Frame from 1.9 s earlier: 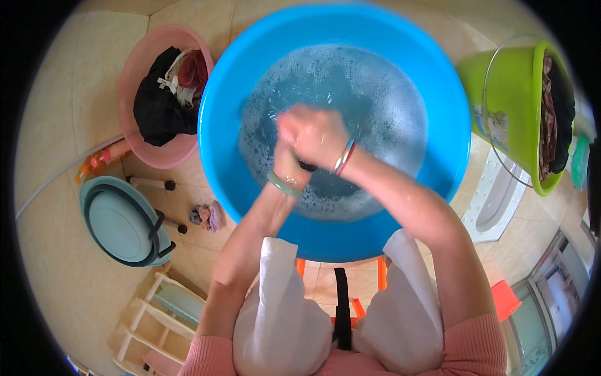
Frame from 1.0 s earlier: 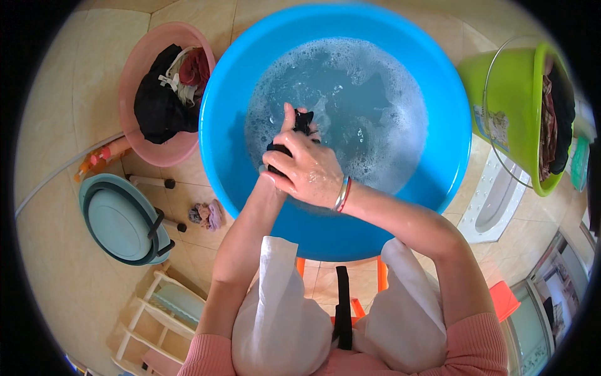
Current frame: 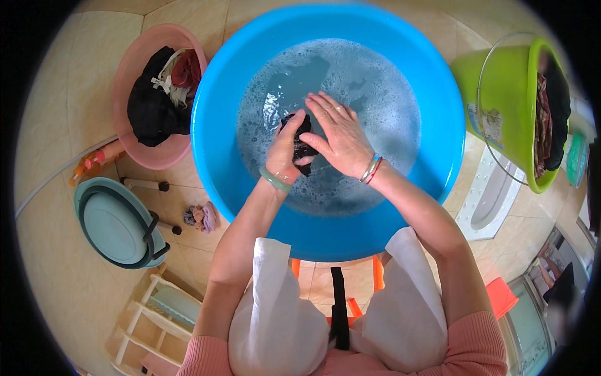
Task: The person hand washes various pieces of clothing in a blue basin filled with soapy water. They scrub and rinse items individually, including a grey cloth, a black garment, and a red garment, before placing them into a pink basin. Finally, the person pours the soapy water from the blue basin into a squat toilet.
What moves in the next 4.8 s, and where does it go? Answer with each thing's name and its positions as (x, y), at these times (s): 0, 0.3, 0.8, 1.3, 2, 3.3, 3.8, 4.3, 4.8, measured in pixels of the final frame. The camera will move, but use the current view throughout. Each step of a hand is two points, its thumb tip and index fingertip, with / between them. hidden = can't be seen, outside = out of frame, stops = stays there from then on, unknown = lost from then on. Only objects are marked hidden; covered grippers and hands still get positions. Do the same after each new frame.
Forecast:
small black garment: (300, 141) (300, 143) (175, 107) hidden hidden hidden hidden hidden hidden
left hand: (298, 115)/(305, 120) (292, 110)/(301, 123) (145, 114)/(169, 83) (251, 86)/(250, 70) (311, 112)/(304, 87) (317, 120)/(308, 96) (320, 133)/(315, 100) (314, 141)/(311, 110) (315, 149)/(317, 115)
right hand: (303, 138)/(312, 101) (310, 127)/(318, 93) (364, 53)/(388, 23) (252, 92)/(241, 58) (311, 91)/(299, 71) (327, 104)/(319, 83) (328, 114)/(328, 99) (354, 107)/(345, 92) (347, 127)/(336, 102)

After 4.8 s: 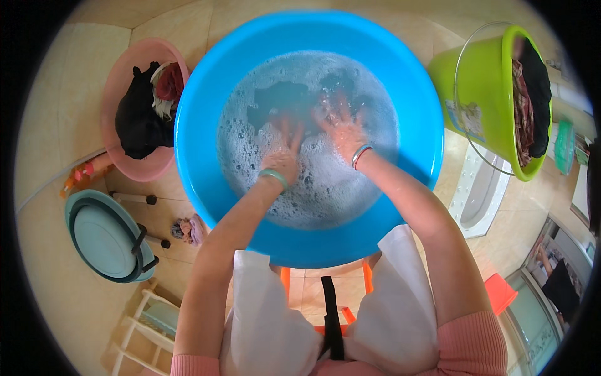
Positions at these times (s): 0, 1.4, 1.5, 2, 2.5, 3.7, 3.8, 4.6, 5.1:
large blue plastic basin: (309, 139) (311, 145) (313, 147) (315, 149) (313, 149) (353, 181) (356, 186) (379, 207) (406, 227)
left hand: (296, 158)/(296, 124) (310, 173)/(308, 156) (308, 172)/(306, 156) (297, 170)/(297, 144) (269, 176)/(266, 161) (239, 146)/(243, 107) (244, 153)/(243, 111) (272, 206)/(253, 171) (312, 235)/(298, 206)
right hand: (326, 134)/(314, 110) (388, 149)/(385, 137) (391, 146)/(388, 133) (413, 134)/(425, 97) (415, 112)/(434, 81) (436, 178)/(467, 160) (438, 185)/(469, 168) (444, 199)/(470, 185) (458, 215)/(481, 204)

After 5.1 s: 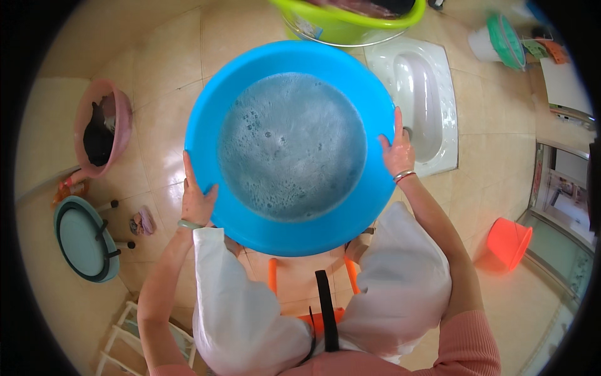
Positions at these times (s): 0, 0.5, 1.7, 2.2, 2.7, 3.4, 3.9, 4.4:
large blue plastic basin: (292, 148) (333, 150) (360, 141) (363, 140) (358, 139) (364, 144) (371, 151) (377, 156)
left hand: (213, 186)/(184, 153) (252, 178)/(221, 143) (253, 150)/(235, 116) (262, 142)/(242, 112) (262, 157)/(246, 147) (265, 166)/(252, 155) (282, 176)/(266, 158) (304, 163)/(289, 144)
right hand: (384, 136)/(400, 109) (410, 137)/(427, 113) (425, 130)/(436, 119) (428, 129)/(436, 126) (428, 131)/(434, 137) (425, 136)/(428, 142) (427, 144)/(424, 152) (426, 151)/(422, 159)

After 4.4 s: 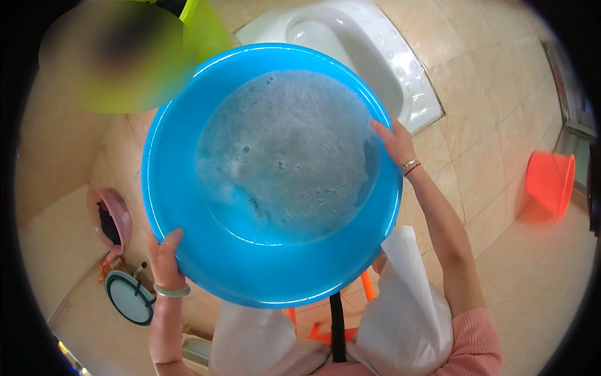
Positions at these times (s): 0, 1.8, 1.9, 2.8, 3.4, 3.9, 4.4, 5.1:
large blue plastic basin: (273, 175) (262, 193) (262, 193) (271, 154) (278, 152) (312, 147) (424, 132) (258, 256)
left hand: (176, 231)/(173, 213) (124, 176)/(140, 166) (126, 180)/(140, 169) (149, 158)/(158, 149) (118, 63)/(140, 63) (416, 6)/(343, 3) (503, 322)/(520, 293) (245, 358)/(228, 332)
right hand: (374, 121)/(382, 129) (369, 140)/(370, 136) (374, 141)/(375, 136) (390, 133)/(390, 132) (386, 134)/(381, 130) (367, 180)/(358, 175) (338, 195)/(330, 194) (349, 209)/(349, 194)

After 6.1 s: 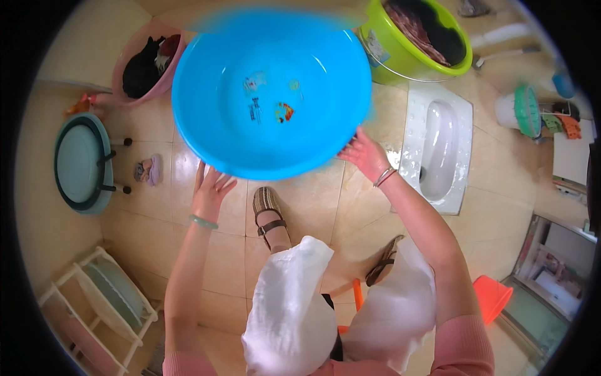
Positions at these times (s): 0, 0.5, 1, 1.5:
large blue plastic basin: (271, 95) (268, 75) (280, 44) (277, 31)
left hand: (213, 165)/(207, 157) (245, 149)/(250, 145) (240, 107)/(246, 107) (229, 97)/(233, 106)
right hand: (362, 127)/(348, 133) (371, 113)/(357, 126) (375, 94)/(356, 103) (350, 68)/(338, 81)

